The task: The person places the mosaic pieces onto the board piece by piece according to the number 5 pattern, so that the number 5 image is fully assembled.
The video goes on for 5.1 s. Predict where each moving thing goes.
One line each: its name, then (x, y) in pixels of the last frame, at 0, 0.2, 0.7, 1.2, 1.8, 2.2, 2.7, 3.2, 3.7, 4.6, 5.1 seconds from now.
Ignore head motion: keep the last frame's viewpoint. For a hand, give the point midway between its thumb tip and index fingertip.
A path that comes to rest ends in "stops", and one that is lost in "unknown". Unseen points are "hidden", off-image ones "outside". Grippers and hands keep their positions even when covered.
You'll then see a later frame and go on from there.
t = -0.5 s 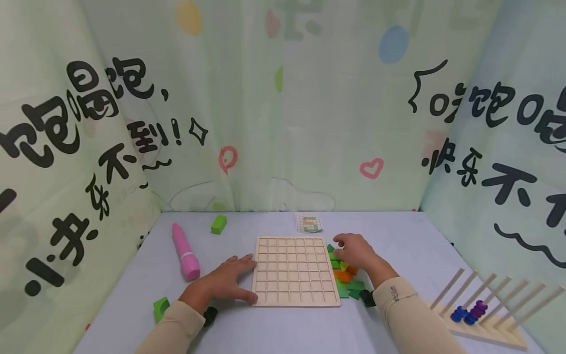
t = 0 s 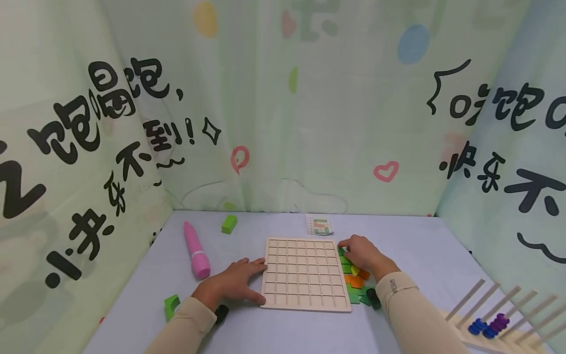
dark green quarter-circle tile: (341, 251) (341, 251) (342, 251) (339, 246) (313, 246) (296, 249) (291, 251) stops
right hand: (348, 249) (348, 248) (349, 250) (345, 242) (320, 242) (305, 244) (300, 246) (300, 246) (299, 246) (357, 259) (370, 272)

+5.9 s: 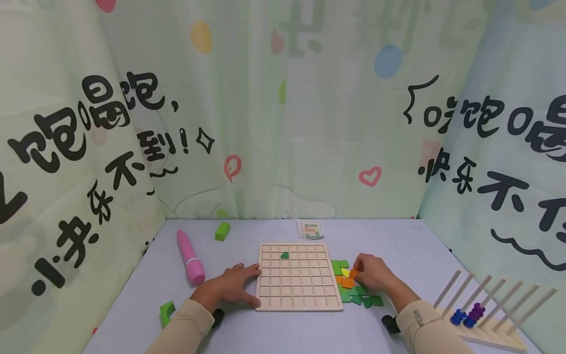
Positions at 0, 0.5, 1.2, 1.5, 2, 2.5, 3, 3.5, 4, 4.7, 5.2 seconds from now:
orange square tile: (354, 273) (349, 266) (311, 263) (295, 263) (286, 262) stops
right hand: (361, 271) (356, 264) (319, 261) (304, 260) (294, 258) (293, 258) (293, 258) (311, 259) (344, 266) (352, 283) (354, 280)

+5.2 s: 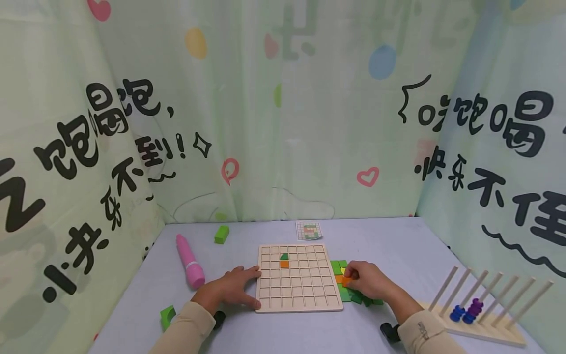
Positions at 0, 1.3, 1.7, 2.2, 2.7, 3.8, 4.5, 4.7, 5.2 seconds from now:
orange square tile: (347, 280) (306, 272) (291, 271) (285, 270) stops
right hand: (352, 278) (313, 270) (299, 268) (293, 266) (292, 266) (328, 267) (349, 274) stops

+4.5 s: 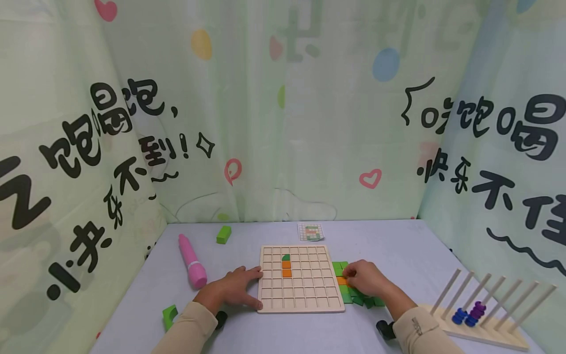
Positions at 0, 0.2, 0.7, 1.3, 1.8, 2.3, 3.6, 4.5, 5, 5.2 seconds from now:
orange square tile: (341, 281) (341, 281) (341, 282) (342, 282) (331, 272) (309, 273) (296, 273) stops
right hand: (351, 276) (349, 278) (348, 279) (349, 278) (337, 269) (316, 269) (304, 268) (338, 271) (356, 278) (357, 281)

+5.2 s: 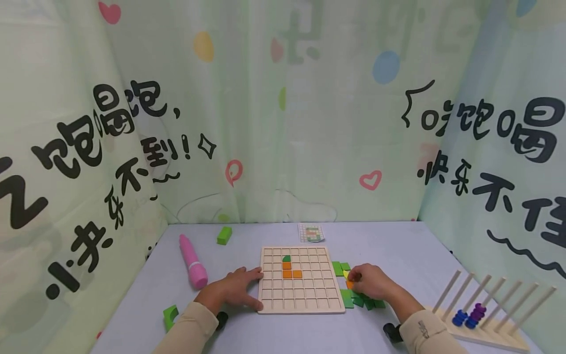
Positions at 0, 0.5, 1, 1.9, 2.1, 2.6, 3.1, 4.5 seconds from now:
orange square tile: (349, 284) (350, 284) (352, 283) (333, 276) (325, 274) (308, 271) stops
right hand: (357, 282) (357, 282) (357, 281) (339, 272) (332, 270) (316, 268) (314, 268) (344, 259)

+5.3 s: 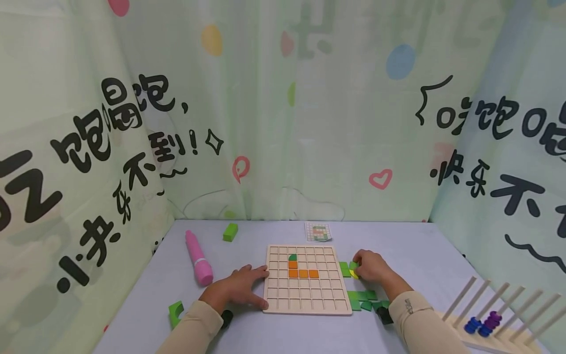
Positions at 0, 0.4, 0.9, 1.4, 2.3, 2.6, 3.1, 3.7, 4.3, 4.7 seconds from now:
light green square tile: (353, 265) (353, 266) (342, 261) (312, 261) (301, 257) stops
right hand: (361, 264) (361, 263) (348, 258) (321, 257) (310, 252) (310, 251) (325, 253) (349, 260) stops

